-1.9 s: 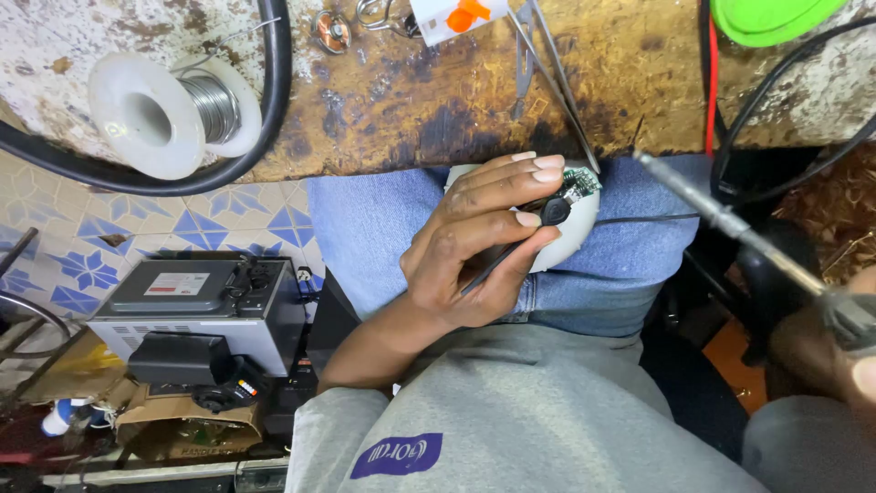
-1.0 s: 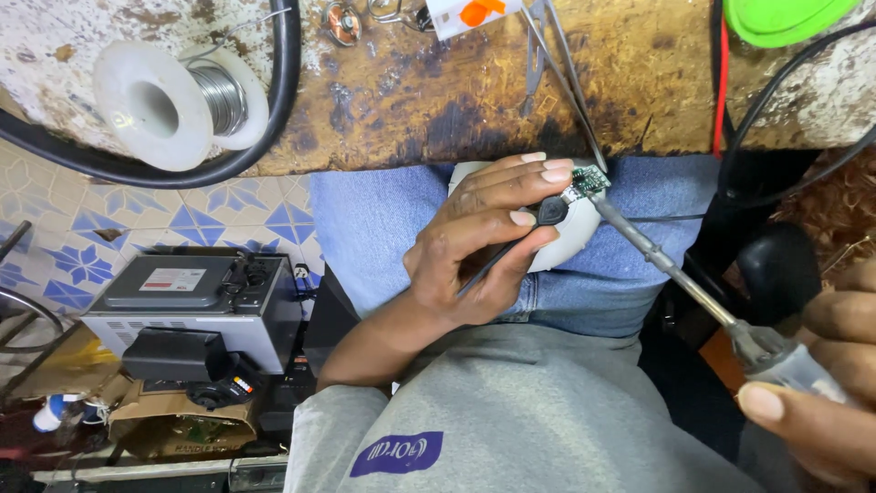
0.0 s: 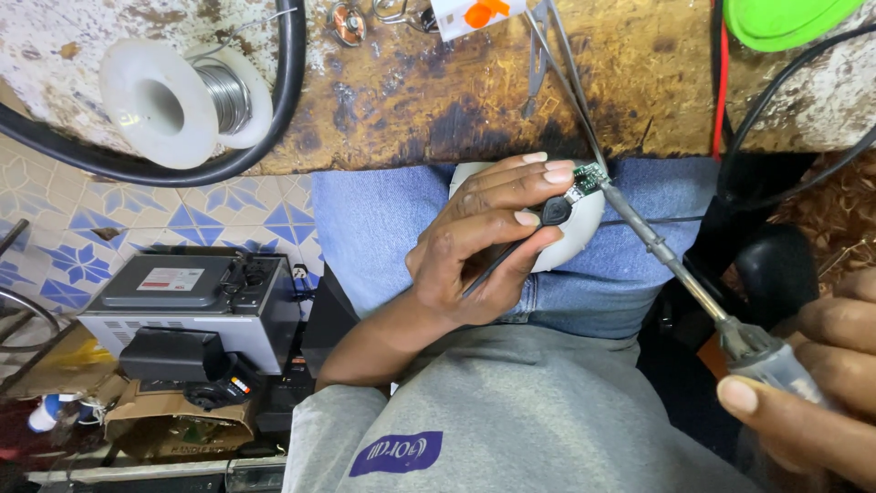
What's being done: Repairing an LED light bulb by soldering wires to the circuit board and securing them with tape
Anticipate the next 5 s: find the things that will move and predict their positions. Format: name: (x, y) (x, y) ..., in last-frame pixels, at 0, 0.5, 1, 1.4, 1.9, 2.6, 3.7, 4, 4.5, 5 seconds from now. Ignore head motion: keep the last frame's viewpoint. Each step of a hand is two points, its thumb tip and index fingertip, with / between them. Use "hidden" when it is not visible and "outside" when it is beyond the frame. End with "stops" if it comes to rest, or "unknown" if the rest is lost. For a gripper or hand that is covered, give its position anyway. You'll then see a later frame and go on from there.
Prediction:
soldering iron: (719, 315) (769, 323) (712, 327) (703, 317) (698, 317) (791, 310) (670, 195) (718, 217) (750, 235) (722, 231)
left hand: (554, 235)/(523, 224) (550, 233)/(524, 224) (553, 231)/(527, 223) (553, 235)/(525, 224) (555, 235)/(528, 225) (552, 232)/(527, 220) (551, 230)/(524, 220) (558, 237)/(529, 223) (573, 244)/(537, 224) (552, 250)/(529, 239)
right hand: (750, 416)/(731, 392) (749, 420)/(734, 396) (731, 420)/(721, 400) (734, 420)/(712, 388) (724, 418)/(698, 383) (762, 390)/(822, 404) (634, 265)/(633, 235) (682, 282)/(703, 268) (737, 309)/(707, 299) (698, 287)/(655, 254)

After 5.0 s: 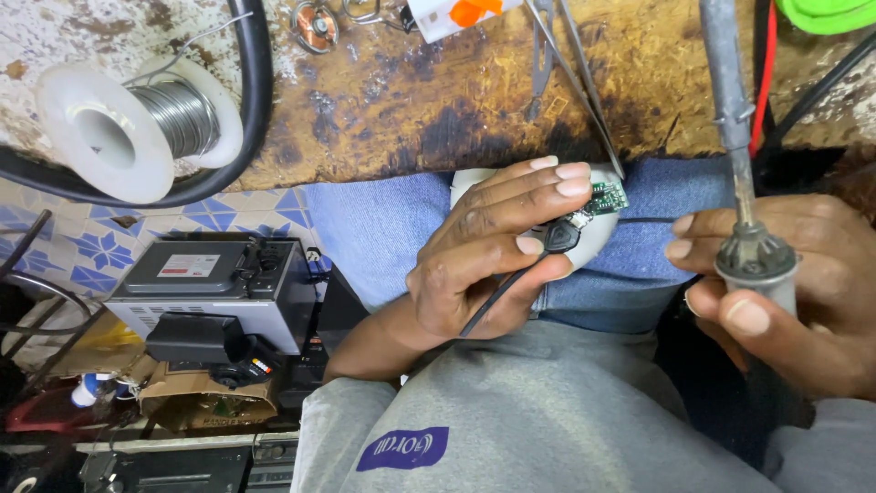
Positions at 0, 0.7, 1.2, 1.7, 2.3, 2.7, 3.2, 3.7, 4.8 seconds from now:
soldering iron: (750, 236) (767, 242) (801, 264) (810, 326) (775, 308) (746, 324) (751, 329) (631, 311) (664, 313)
white LED bulb with green circuit board: (580, 238) (577, 234) (546, 194) (532, 173) stops
small round metal and copper part: (315, 26) (315, 26) hidden hidden (320, 136) (289, 181) (381, 274) (452, 317) hidden
left hand: (556, 268)/(530, 256) (548, 258)/(530, 243) (517, 229)/(504, 210) (293, 154)/(250, 126) (336, 184)/(287, 185) (297, 261)/(248, 190) (373, 355)/(374, 283) (455, 366)/(443, 335) (229, 275)/(110, 200)
right hand: (720, 299)/(673, 256) (711, 311)/(752, 304) (735, 313)/(790, 332) (738, 389)/(784, 395) (721, 353)/(760, 379) (704, 365)/(732, 383) (656, 376)/(736, 412) (554, 347)/(605, 400) (578, 342)/(648, 405)

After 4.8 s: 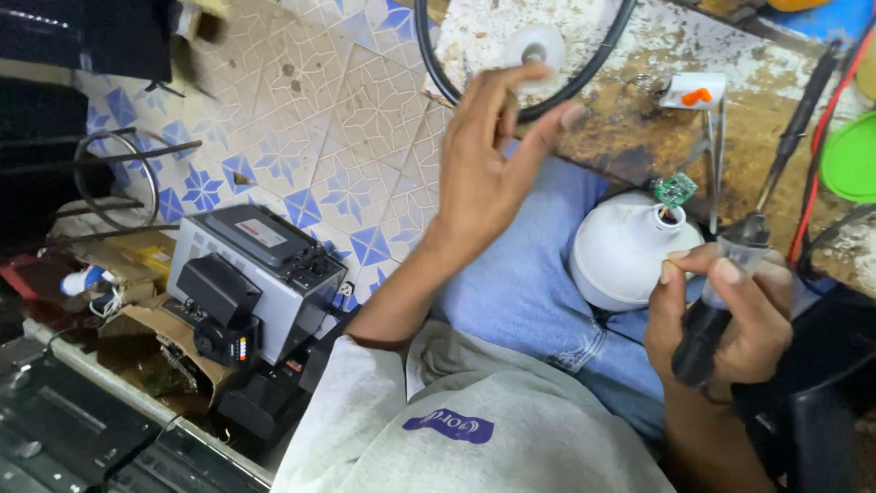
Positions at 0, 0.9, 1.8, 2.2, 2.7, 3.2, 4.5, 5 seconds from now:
soldering iron: (753, 226) (728, 244) (676, 175) (682, 173) (649, 187) (622, 175) (615, 168) (648, 186)
white spool of solder wire: (535, 55) (525, 60) (524, 83) stops
small round metal and copper part: hidden hidden (540, 181) (545, 205) (551, 221) (527, 212) (495, 245) (495, 217)
short thin wire: hidden hidden hidden hidden (578, 218) (558, 216) (552, 239) (534, 205)
left hand: (572, 114)/(544, 70) (509, 90)/(502, 54) (538, 190)/(576, 154) (547, 207)/(567, 160) (560, 231)/(567, 163) (546, 206)/(545, 240) (538, 246)/(542, 250) (509, 193)/(506, 200)
right hand: (679, 269)/(729, 278) (667, 285)/(710, 291) (596, 239)/(642, 209) (599, 224)/(651, 207) (590, 230)/(622, 217) (574, 225)/(604, 206) (575, 244)/(629, 209) (616, 260)/(657, 231)

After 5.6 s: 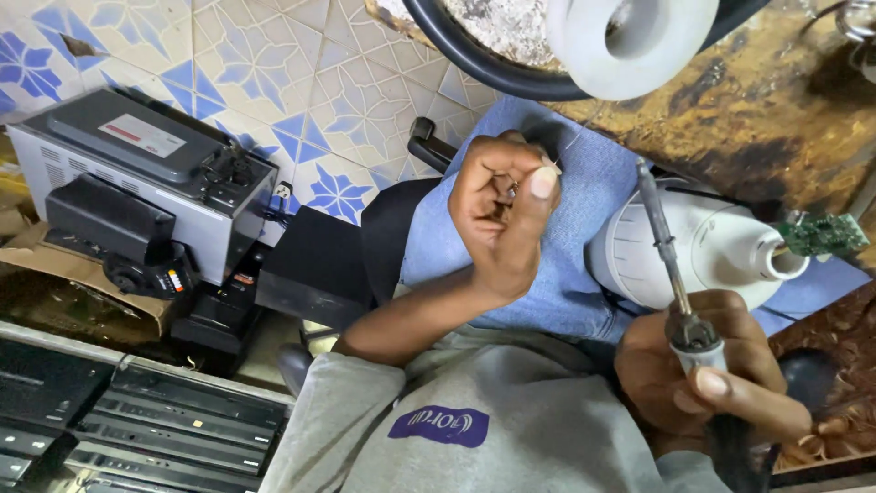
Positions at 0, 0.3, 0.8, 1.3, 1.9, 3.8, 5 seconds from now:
soldering iron: (688, 326) (668, 321) (668, 312) (717, 302) (768, 291) (759, 299) (793, 334)
short thin wire: (554, 164) (558, 163) (565, 163) (561, 163) (558, 163) (569, 186) (562, 183)
left hand: (544, 175)/(537, 174) (544, 177)/(543, 173) (547, 175)/(546, 171) (543, 172)/(545, 170) (539, 174)/(544, 171) (544, 195)/(554, 187) (540, 196)/(550, 192)
right hand: (733, 325)/(704, 353) (674, 339)/(667, 327) (674, 376)/(691, 368) unknown

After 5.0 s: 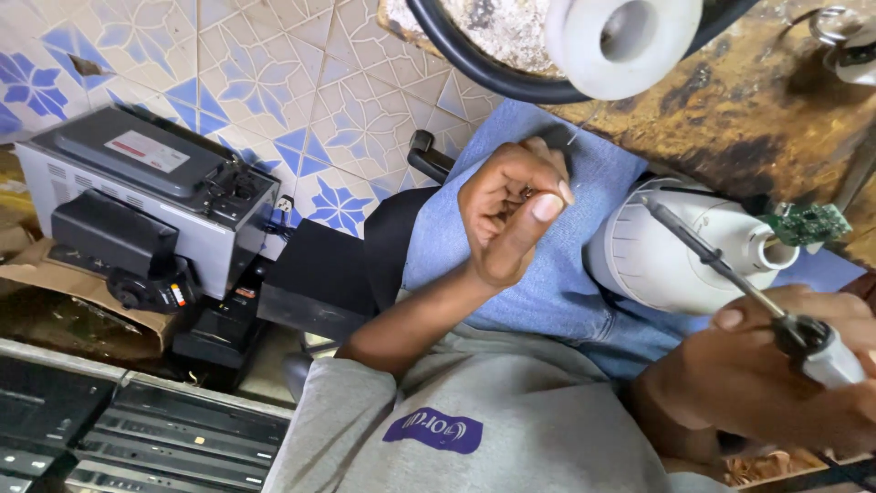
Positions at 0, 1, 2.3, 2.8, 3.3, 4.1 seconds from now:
soldering iron: (794, 329) (822, 349) (847, 321) (856, 322) outside (864, 403)
short thin wire: (571, 188) (741, 233) (801, 264) (808, 266) (824, 360) (816, 349)
left hand: (551, 200)/(559, 196) (738, 236)/(721, 231) (784, 263)/(790, 244) (789, 261)/(797, 247) (812, 357)/(814, 338) (803, 352)/(811, 332)
right hand: (858, 383)/(799, 341) (810, 367)/(867, 444) outside/(828, 399) outside/(839, 394) (816, 409)/(801, 351) (741, 407)/(741, 367)

